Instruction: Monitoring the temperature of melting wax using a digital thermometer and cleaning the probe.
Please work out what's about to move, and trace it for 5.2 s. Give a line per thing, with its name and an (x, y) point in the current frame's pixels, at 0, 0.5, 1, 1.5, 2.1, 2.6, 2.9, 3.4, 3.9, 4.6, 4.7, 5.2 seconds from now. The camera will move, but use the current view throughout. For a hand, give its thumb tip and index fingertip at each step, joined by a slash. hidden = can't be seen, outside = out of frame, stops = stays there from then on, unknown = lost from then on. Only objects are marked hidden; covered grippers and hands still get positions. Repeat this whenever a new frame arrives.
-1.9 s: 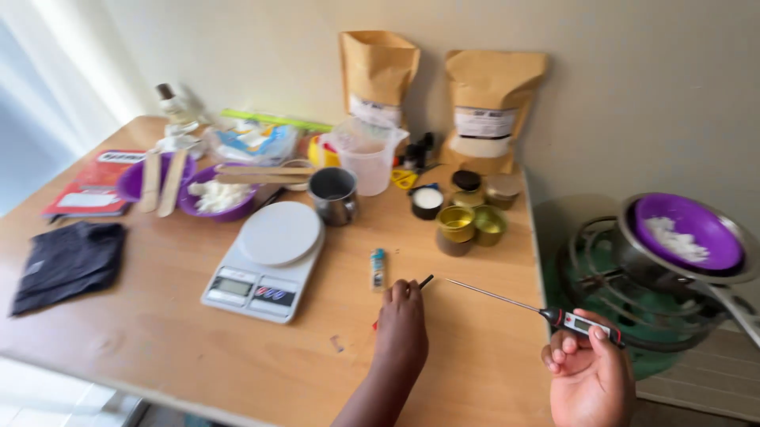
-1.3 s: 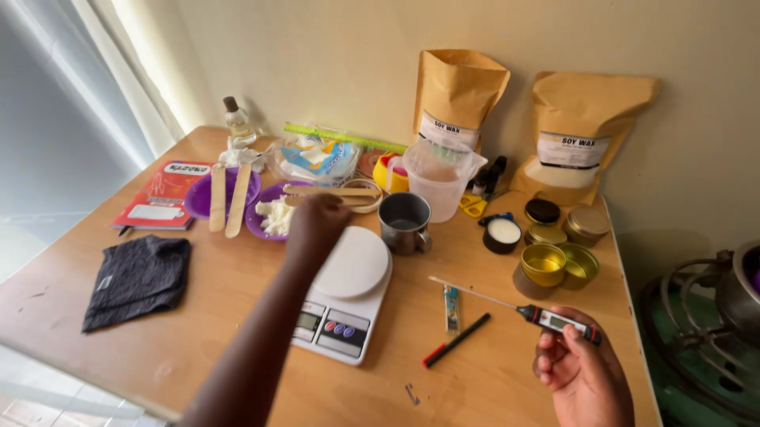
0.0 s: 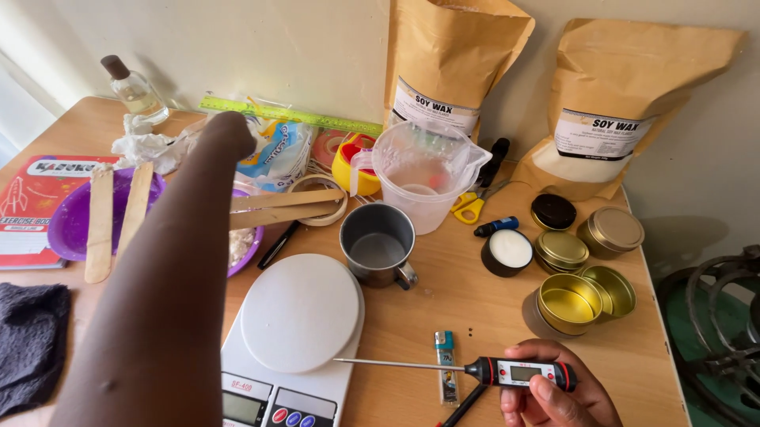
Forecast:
digital probe thermometer: (515, 374) (514, 380) (513, 375) (515, 375) (513, 373) (530, 386) outside outside (514, 417) (476, 409) stops
left hand: (259, 150)/(242, 142) (259, 162)/(241, 162) (264, 157)/(251, 157) (248, 177)/(232, 151) (254, 158)/(248, 157) (285, 151)/(285, 155) (394, 291)/(393, 299) outside (335, 256)/(352, 260) (254, 159)/(233, 158) (246, 154)/(240, 150) (260, 151)/(254, 148)
right hand: (539, 384)/(513, 357) (536, 385)/(510, 360) (532, 383)/(506, 359) (536, 380)/(509, 357) (533, 379)/(506, 358) (550, 392)/(527, 368) outside/(510, 409) outside/(514, 407) outside/(510, 401) (483, 415)/(471, 387) (480, 416)/(471, 386) (480, 409)/(470, 387)

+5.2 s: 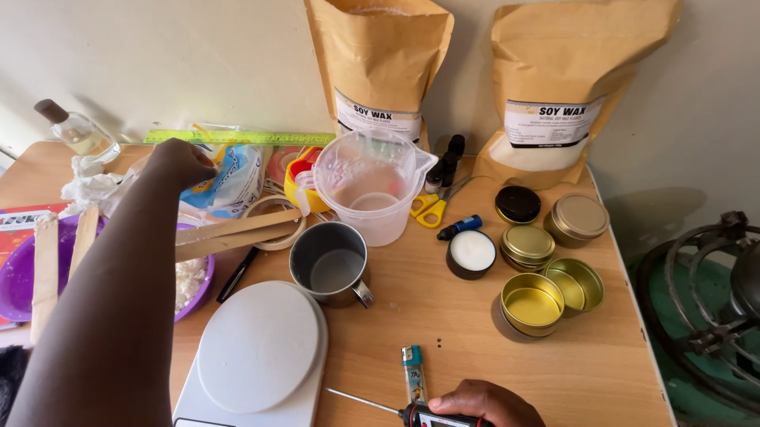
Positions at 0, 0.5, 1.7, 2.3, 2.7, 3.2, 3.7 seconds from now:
digital probe thermometer: (437, 421) (419, 416) outside outside outside stops
white paper napkin: hidden hidden (123, 15) (242, 146) (245, 141) (243, 143) (190, 98)
blue and white napkin pack: (229, 176) (233, 180) (212, 191) stops
left hand: (217, 176)/(213, 173) (223, 175)/(210, 173) (60, 30)/(65, 35) (217, 172)/(212, 142) (224, 175)/(223, 159) (206, 168)/(210, 161) (130, 86)/(134, 87)
right hand: (442, 425)/(431, 403) outside/(435, 407) outside/(441, 416) outside/(443, 411) outside/(448, 415) outside/(452, 416) outside/(450, 415)

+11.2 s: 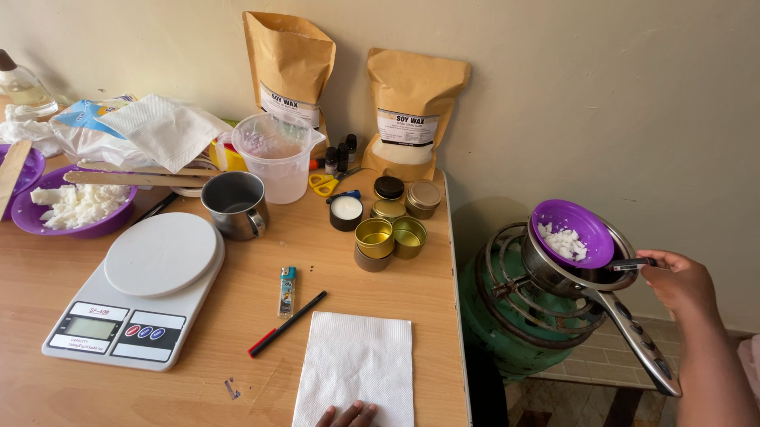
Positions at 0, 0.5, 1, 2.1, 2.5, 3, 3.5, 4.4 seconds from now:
digital probe thermometer: (629, 263) (627, 266) (651, 261) (595, 295) (565, 313) (389, 290) (395, 304) (387, 302)
white paper napkin: (357, 368) (357, 368) (357, 368) (357, 368) (385, 291) (370, 271) (383, 277) (392, 273)
right hand: (646, 268)/(638, 255) (644, 263)/(640, 255) (673, 264)/(670, 253) unknown

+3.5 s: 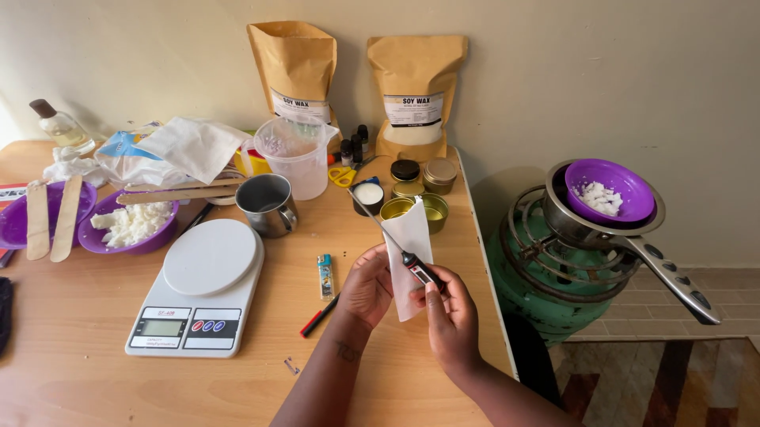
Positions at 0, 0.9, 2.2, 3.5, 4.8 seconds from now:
white paper napkin: (407, 255) (415, 250) (408, 247) (380, 233) (375, 231)
left hand: (393, 252)/(402, 253) (394, 248)/(397, 257) (389, 248)/(386, 257) (355, 244)/(351, 241) (346, 242)/(343, 236)
right hand: (431, 285)/(425, 269) (423, 286)/(413, 272) (422, 284)/(414, 271) (430, 282)/(421, 271) (444, 278)/(433, 270)

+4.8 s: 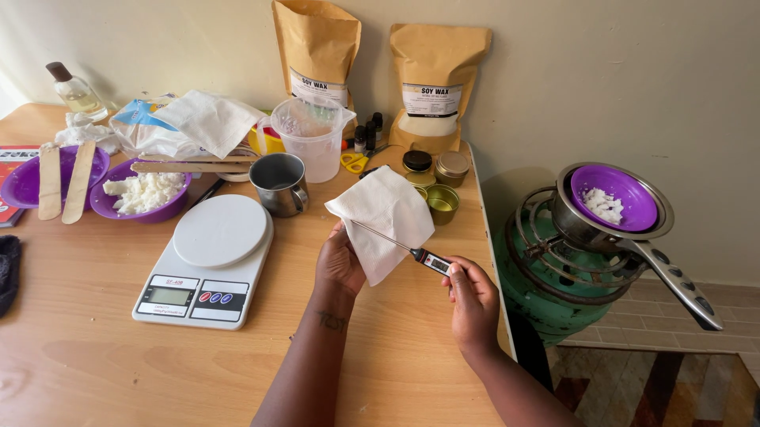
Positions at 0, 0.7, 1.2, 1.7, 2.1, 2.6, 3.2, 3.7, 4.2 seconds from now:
digital probe thermometer: (436, 263) (439, 265) (452, 260) (438, 263) (438, 264) (436, 254) (434, 256) (434, 260) (454, 261)
white paper napkin: (384, 219) (378, 218) (374, 218) (383, 222) (385, 226) (401, 240) (412, 247) (408, 236) (377, 213)
left hand: (359, 226)/(355, 219) (343, 214)/(348, 209) (341, 214)/(342, 205) (347, 221)/(348, 211) (336, 210)/(348, 206) (361, 224)/(372, 219) (408, 240)/(414, 237) (409, 256)/(415, 236) (365, 230)/(362, 204)
right hand: (456, 267)/(444, 259) (461, 271)/(450, 260) (474, 268)/(462, 257) (458, 270)/(448, 259) (460, 270)/(448, 259) (445, 273)/(449, 250) (448, 271)/(441, 254) (453, 271)/(441, 258) (482, 266)/(471, 257)

